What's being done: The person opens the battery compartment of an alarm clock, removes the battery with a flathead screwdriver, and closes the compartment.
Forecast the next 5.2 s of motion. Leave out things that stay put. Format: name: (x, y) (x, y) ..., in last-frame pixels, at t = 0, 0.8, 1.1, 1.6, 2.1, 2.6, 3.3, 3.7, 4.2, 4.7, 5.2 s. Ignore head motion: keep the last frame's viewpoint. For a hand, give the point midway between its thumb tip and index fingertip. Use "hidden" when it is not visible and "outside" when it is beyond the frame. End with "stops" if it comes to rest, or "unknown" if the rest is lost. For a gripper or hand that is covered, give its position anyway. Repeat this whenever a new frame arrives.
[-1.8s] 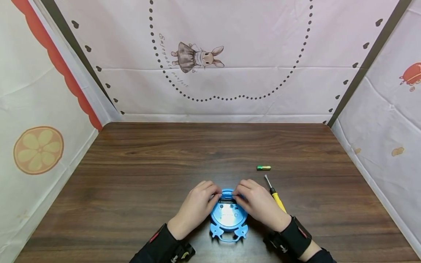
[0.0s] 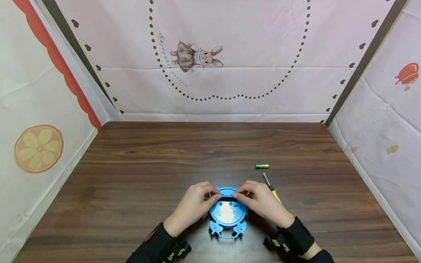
left hand: (212, 195) (212, 198) (211, 196) (211, 197) (212, 197) (213, 198) (208, 211) (209, 210) stops
right hand: (226, 195) (225, 199) (226, 199) (226, 197) (226, 197) (227, 198) (234, 215) (231, 218) (231, 215) (231, 214) (234, 212)

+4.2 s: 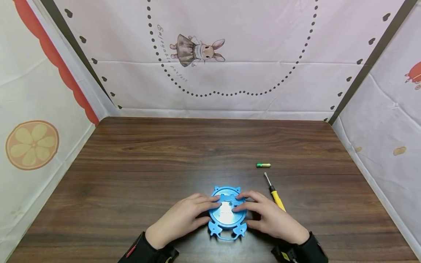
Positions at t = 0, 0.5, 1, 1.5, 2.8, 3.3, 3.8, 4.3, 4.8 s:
blue alarm clock: (228, 211) (228, 211) (229, 207) (231, 207) (229, 205) (227, 205) stops
left hand: (208, 210) (208, 210) (208, 208) (210, 207) (206, 192) (204, 191) (204, 191) (203, 194) (202, 197)
right hand: (230, 216) (230, 215) (234, 213) (239, 208) (233, 187) (231, 188) (231, 186) (229, 192) (228, 192)

